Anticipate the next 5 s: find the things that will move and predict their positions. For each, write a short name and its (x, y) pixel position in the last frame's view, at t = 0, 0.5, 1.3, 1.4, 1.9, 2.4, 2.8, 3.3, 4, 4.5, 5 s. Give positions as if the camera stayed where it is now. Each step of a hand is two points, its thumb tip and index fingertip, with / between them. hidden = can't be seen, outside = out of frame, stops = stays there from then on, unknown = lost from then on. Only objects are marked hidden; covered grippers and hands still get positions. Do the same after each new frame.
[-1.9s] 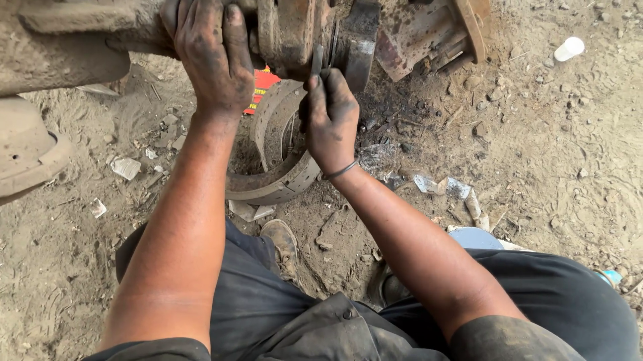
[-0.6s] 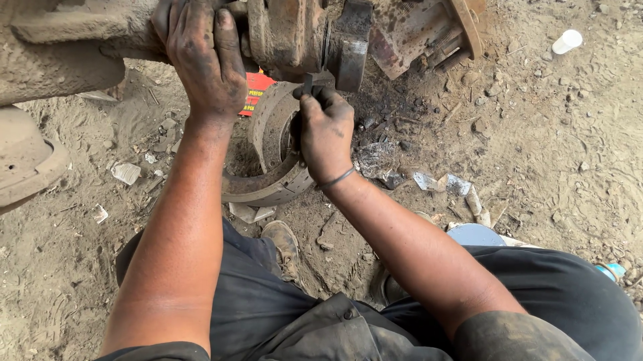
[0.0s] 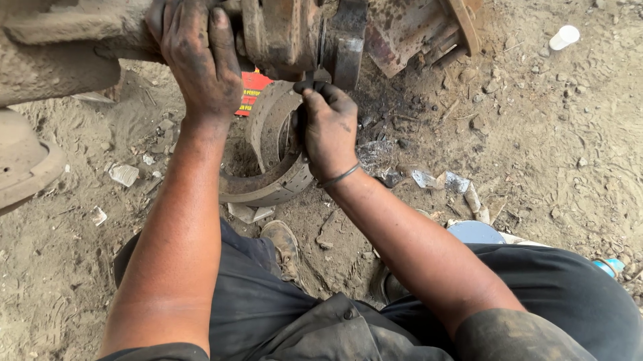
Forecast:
small flat metal tool: (308, 80) (311, 82) (294, 96) (290, 95) (281, 102) (283, 101) (282, 105) (286, 99) (285, 95) (284, 95) (278, 98)
left hand: (215, 12)/outside (217, 11)/outside (211, 14)/outside (210, 15)/outside (210, 28)/outside (280, 94)/(276, 90) (280, 89)/(285, 93) (279, 83)/(278, 87) (278, 79)/(276, 92) (276, 80)/(274, 85) (271, 84)/(270, 85)
right hand: (307, 90)/(297, 92) (308, 91)/(301, 82) (300, 108)/(296, 100) (298, 110)/(295, 102) (289, 118)/(290, 112) (284, 110)/(283, 101) (284, 119)/(285, 119) (287, 109)/(287, 106) (287, 104)/(285, 102) (286, 102)/(285, 101) (285, 108)/(282, 104)

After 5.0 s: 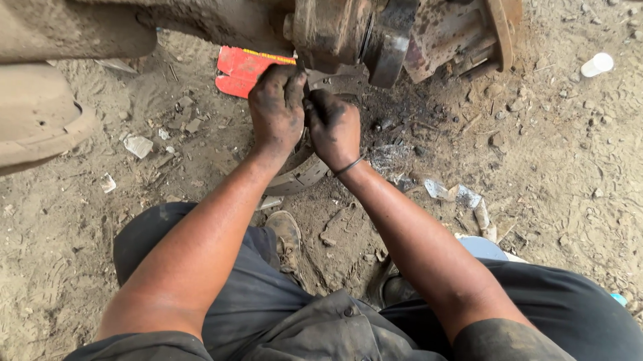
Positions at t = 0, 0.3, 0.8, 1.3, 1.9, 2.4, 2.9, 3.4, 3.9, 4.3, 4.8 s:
small flat metal tool: (305, 89) (307, 89) (301, 89) (297, 87) (299, 85) (309, 91) (314, 89) (321, 86) stops
left hand: (300, 74)/(300, 75) (301, 74)/(300, 75) (296, 66)/(296, 77) (295, 60)/(296, 73) (298, 68)/(296, 78) (306, 80)/(300, 92) (311, 78)/(309, 83) (319, 78)/(320, 76) (323, 74)/(320, 80) (321, 74)/(322, 69) (311, 74)/(306, 72)
right hand: (311, 100)/(308, 95) (310, 102)/(309, 98) (300, 105)/(298, 109) (292, 103)/(293, 115) (297, 107)/(295, 113) (302, 115)/(298, 122) (310, 114)/(307, 110) (317, 102)/(315, 95) (317, 98)/(314, 95) (318, 91)/(315, 92) (323, 86)/(320, 86)

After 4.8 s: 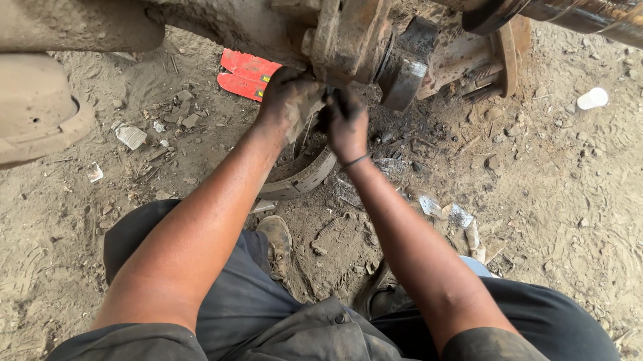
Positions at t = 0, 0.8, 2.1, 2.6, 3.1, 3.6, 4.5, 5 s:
small flat metal tool: (328, 92) hidden hidden hidden (453, 54) (423, 97) hidden hidden
left hand: (318, 83)/(313, 80) (293, 51)/(313, 35) (309, 50)/(303, 46) (303, 63)/(321, 52) (302, 58)/(334, 65) (299, 50)/(323, 64) (303, 62)/(309, 56) (306, 62)/(315, 58)
right hand: (329, 95)/(325, 95) (356, 74)/(356, 81) (352, 88)/(352, 84) (406, 69)/(409, 58) (492, 62)/(479, 62) (451, 106)/(433, 93) (380, 91)/(369, 90) (350, 85)/(344, 76)

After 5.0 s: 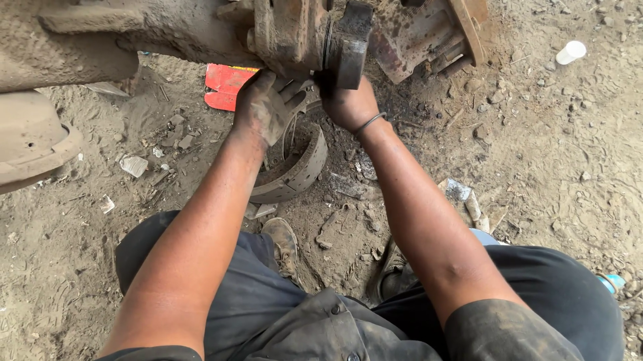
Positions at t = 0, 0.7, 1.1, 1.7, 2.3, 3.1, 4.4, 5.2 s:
right hand: (322, 80)/(315, 73) (331, 83)/(316, 73) (332, 79)/(316, 72) (323, 95)/(310, 83) (306, 95)/(304, 93) (311, 98)/(311, 92) (305, 89)/(303, 90) (302, 89)/(301, 85)

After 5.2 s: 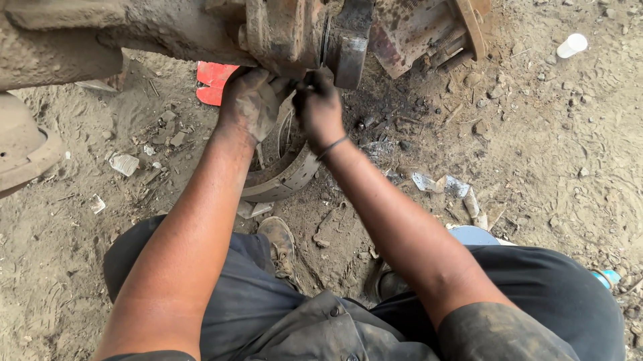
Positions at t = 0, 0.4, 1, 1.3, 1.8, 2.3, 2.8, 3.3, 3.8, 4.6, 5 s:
right hand: (298, 85)/(297, 80) (296, 80)/(296, 77) (301, 79)/(298, 74) (302, 92)/(302, 83) (296, 86)/(295, 80) (295, 84)/(297, 73) (298, 86)/(291, 78) (304, 74)/(299, 69) (304, 86)/(300, 83) (309, 93)/(310, 77) (309, 97)/(310, 81)

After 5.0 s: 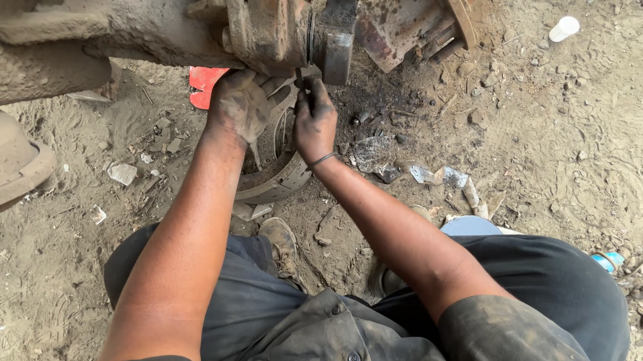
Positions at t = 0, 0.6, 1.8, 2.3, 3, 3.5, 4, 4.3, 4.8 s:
small flat metal tool: (299, 79) (297, 82) (287, 91) (306, 75) (301, 86) (295, 86) (302, 78) stops
left hand: (248, 68)/(268, 57) (249, 70)/(262, 68) (249, 71)/(266, 58) (255, 67)/(268, 57) (252, 68)/(268, 54) (252, 68)/(267, 53) (256, 71)/(263, 64) (253, 72)/(265, 60) (254, 75)/(260, 68)
right hand: (301, 96)/(301, 80) (304, 97)/(301, 86) (292, 107)/(290, 98) (311, 83)/(310, 80) (309, 87)/(309, 94) (301, 85)/(301, 94) (307, 81)/(306, 84) (309, 79)/(306, 78) (305, 75)/(300, 83)

